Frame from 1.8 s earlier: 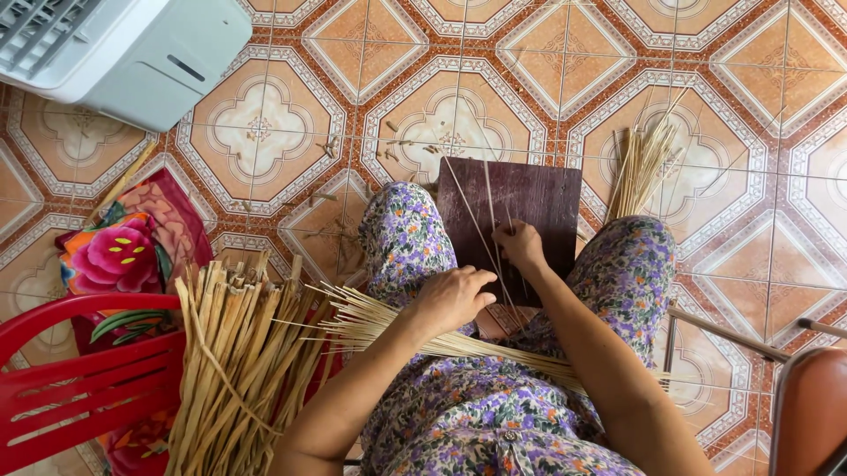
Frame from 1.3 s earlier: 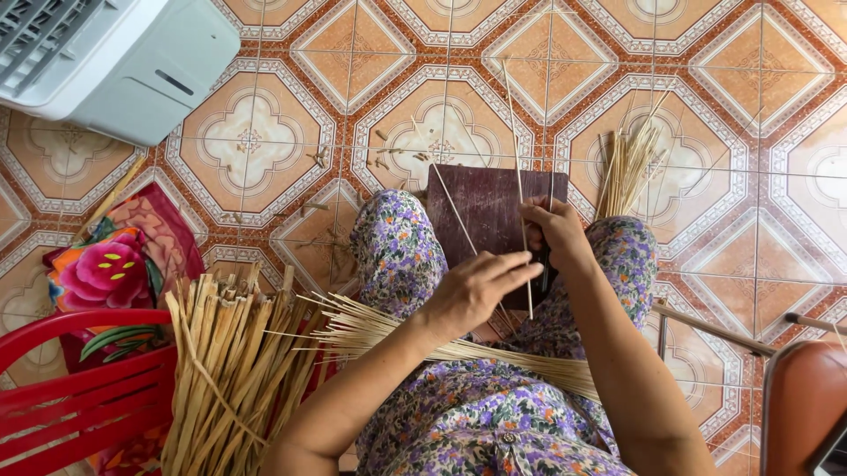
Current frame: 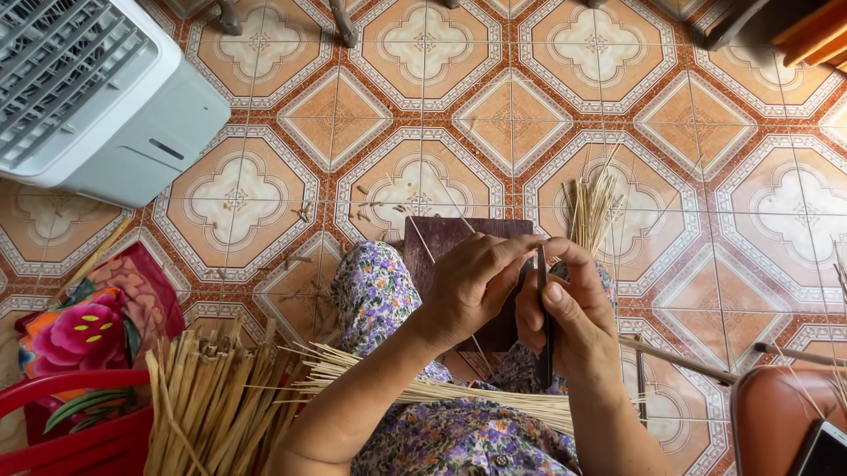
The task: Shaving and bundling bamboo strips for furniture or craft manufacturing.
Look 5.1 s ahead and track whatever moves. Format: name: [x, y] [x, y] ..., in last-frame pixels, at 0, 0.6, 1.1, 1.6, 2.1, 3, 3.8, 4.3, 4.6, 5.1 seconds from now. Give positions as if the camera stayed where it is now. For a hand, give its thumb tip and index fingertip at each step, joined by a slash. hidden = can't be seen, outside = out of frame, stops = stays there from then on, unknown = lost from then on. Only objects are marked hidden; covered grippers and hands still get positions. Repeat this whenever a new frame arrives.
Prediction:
black-handled knife: [544, 317] [542, 317] [540, 312] [538, 311] [535, 305] [518, 302] [541, 273] [523, 280] [553, 270] [522, 271]
long bamboo strip: [539, 246] [536, 246] [536, 246] [533, 246] [528, 250] [532, 235] [561, 221] [550, 216] [524, 268] [480, 301]
left hand: [520, 261]/[534, 236] [518, 263]/[534, 234] [523, 265]/[533, 238] [518, 256]/[521, 243] [517, 251]/[521, 240] [485, 285]/[493, 300] [436, 345]/[451, 357] [480, 297]/[490, 314] [447, 336]/[454, 357] [461, 315]/[481, 316]
right hand: [557, 287]/[545, 248] [553, 286]/[544, 249] [549, 280]/[543, 250] [548, 279]/[539, 252] [541, 273]/[534, 248] [512, 296]/[518, 251] [539, 271]/[538, 243] [518, 283]/[515, 256] [546, 259]/[543, 235] [518, 271]/[519, 244]

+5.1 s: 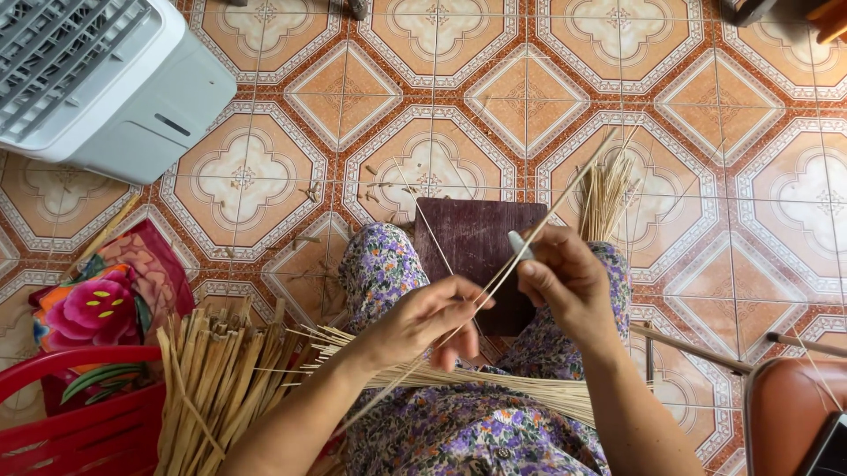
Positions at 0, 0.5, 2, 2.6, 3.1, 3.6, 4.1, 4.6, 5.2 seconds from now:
black-handled knife: [531, 264] [555, 250] [612, 359] [572, 309] [552, 297] [558, 321] [458, 284] [467, 262] [549, 249]
long bamboo strip: [487, 294] [473, 302] [317, 169] [404, 152] [436, 181] [437, 267] [425, 365] hidden hidden
thin bamboo sliver: [445, 259] [445, 259] [445, 259] [445, 259] [445, 259] [445, 259] [441, 270] [452, 262] [524, 246]
left hand: [467, 307]/[487, 309] [470, 302]/[480, 321] [322, 112]/[346, 108] [401, 114]/[411, 74] [413, 146]/[415, 119] [365, 207]/[371, 206] [358, 341]/[365, 339] [393, 353]/[395, 343] [487, 347]/[490, 315]
right hand: [526, 264]/[528, 237] [550, 244]/[550, 218] [567, 353]/[570, 344] [541, 296]/[531, 272] [517, 273]/[508, 266] [527, 314]/[521, 317] [451, 290]/[468, 278] [464, 260]/[477, 264] [530, 215]/[526, 221]

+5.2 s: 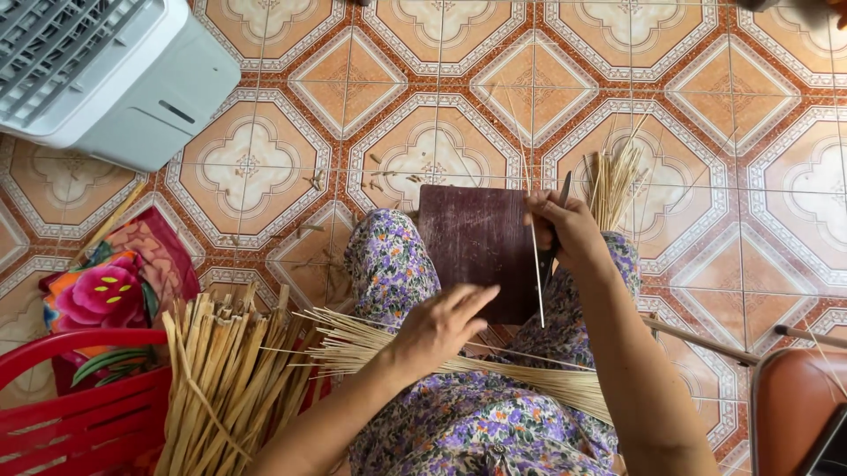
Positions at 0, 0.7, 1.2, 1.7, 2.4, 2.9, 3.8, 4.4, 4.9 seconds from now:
black-handled knife: [555, 231] [545, 271] [618, 230] [656, 295] [686, 432] [611, 375] [479, 273] stops
thin bamboo sliver: [531, 218] [531, 230] [479, 230] [520, 254] hidden hidden hidden hidden hidden
bundle of thin bamboo strips: [470, 368] [470, 368] [470, 368] [470, 368] [475, 360] [317, 196] [436, 145] [465, 181] [469, 181]
left hand: [491, 329]/[494, 298] [512, 276]/[529, 258] [335, 249]/[348, 230] [276, 246]/[214, 233] [478, 382]/[469, 363] [340, 190]/[346, 209] [476, 181]/[477, 182] [497, 194]/[487, 183] [497, 191]/[493, 177]
right hand: [535, 197]/[531, 203] [545, 215]/[518, 225] [626, 187]/[616, 184] [653, 254]/[648, 260] [668, 372]/[650, 350] [607, 247]/[604, 242] [470, 228]/[487, 178] [460, 210]/[460, 199] [605, 134]/[632, 31]

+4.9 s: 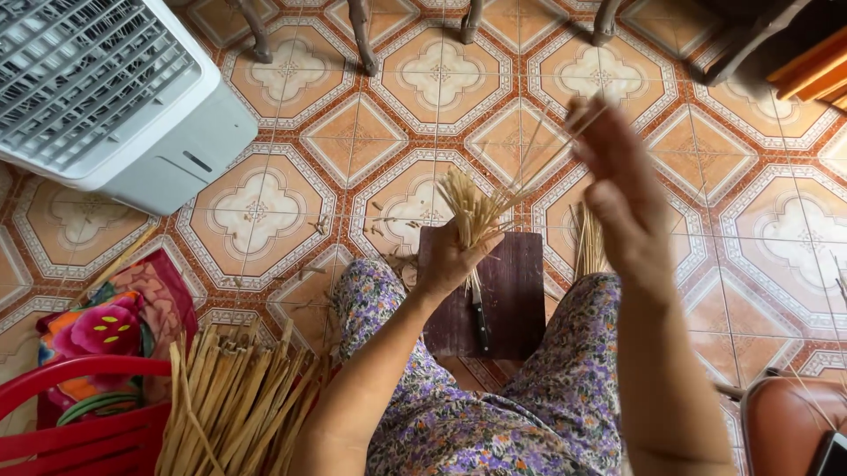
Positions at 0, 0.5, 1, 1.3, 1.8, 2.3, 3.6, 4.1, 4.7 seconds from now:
bundle of thin bamboo strips: [471, 227] [473, 222] [475, 222] [471, 221] [477, 241] [632, 204] [453, 117] [381, 150] [389, 120]
thin bamboo tying strip: hidden hidden hidden hidden hidden hidden hidden [467, 243] [483, 118]
left hand: [497, 237]/[493, 225] [498, 232]/[500, 223] [497, 235]/[501, 220] [491, 236]/[500, 232] [483, 251]/[487, 242] [558, 288]/[554, 276] [451, 138]/[459, 151] [420, 163]/[430, 174] [416, 146]/[430, 158]
right hand: [590, 187]/[608, 105] [520, 137]/[521, 139] [535, 115]/[537, 128] [561, 138]/[551, 115] [459, 275]/[467, 221] [585, 229]/[570, 226] [494, 223]/[497, 225] [488, 237]/[490, 242] [484, 127]/[481, 133]

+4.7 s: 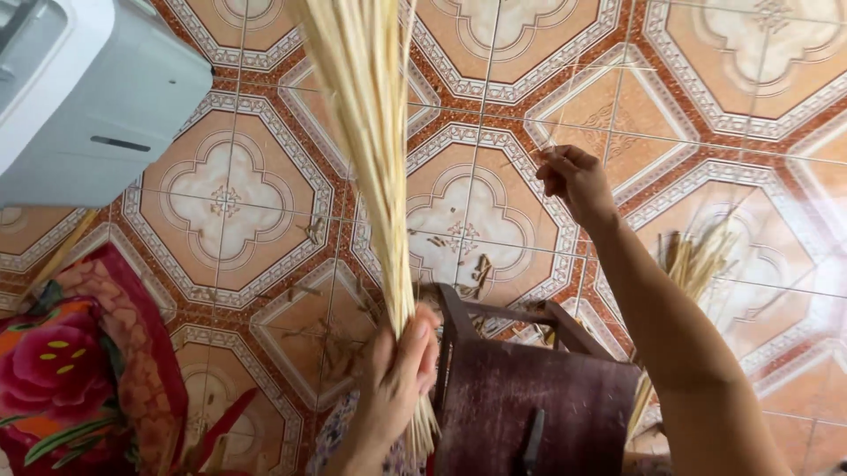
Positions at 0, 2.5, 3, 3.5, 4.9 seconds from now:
bundle of thin bamboo strips: [384, 212] [450, 231] [530, 345] outside outside
thin bamboo tying strip: [553, 135] hidden [538, 367] hidden outside
left hand: [415, 321]/[438, 328] [453, 368]/[461, 374] [482, 455]/[496, 426] outside outside
right hand: [551, 153]/[544, 159] [568, 156]/[574, 148] [551, 386]/[541, 380] outside outside

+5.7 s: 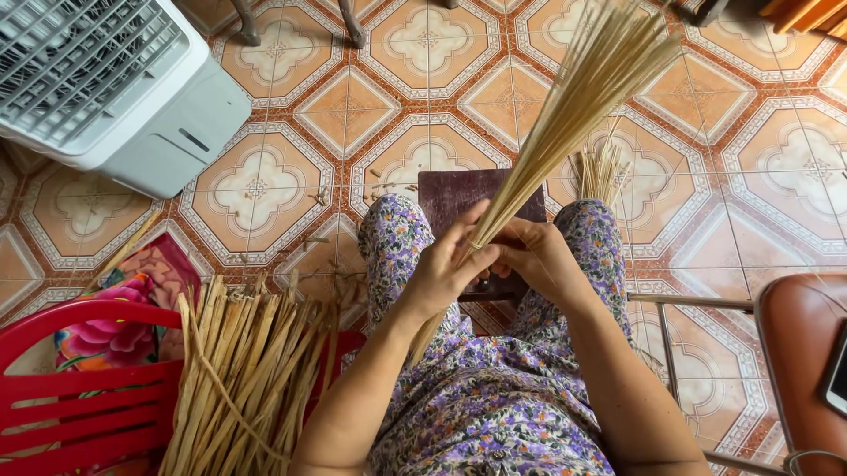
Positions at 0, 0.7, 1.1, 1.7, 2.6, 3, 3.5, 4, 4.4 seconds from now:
bundle of thin bamboo strips: [519, 185] [468, 177] [460, 147] [448, 137] [478, 154] [509, 174] [512, 192] [532, 204] [490, 194]
thin bamboo tying strip: [474, 245] [488, 236] [486, 229] [492, 219] [483, 239] [510, 247] [504, 250] [510, 262] [481, 248]
left hand: [489, 252]/[482, 208] [479, 234]/[483, 224] [484, 234]/[485, 221] [483, 226]/[481, 211] [482, 233]/[478, 211] [506, 240]/[509, 221] [502, 250]/[515, 229] [518, 271]/[525, 245] [515, 244]/[509, 240]
right hand: [486, 247]/[479, 240] [506, 240]/[510, 239] [503, 224]/[506, 229] [507, 208]/[514, 212] [498, 254]/[502, 255] [527, 265]/[524, 266] [522, 254]/[526, 252] [530, 239]/[523, 255] [496, 250]/[490, 262]

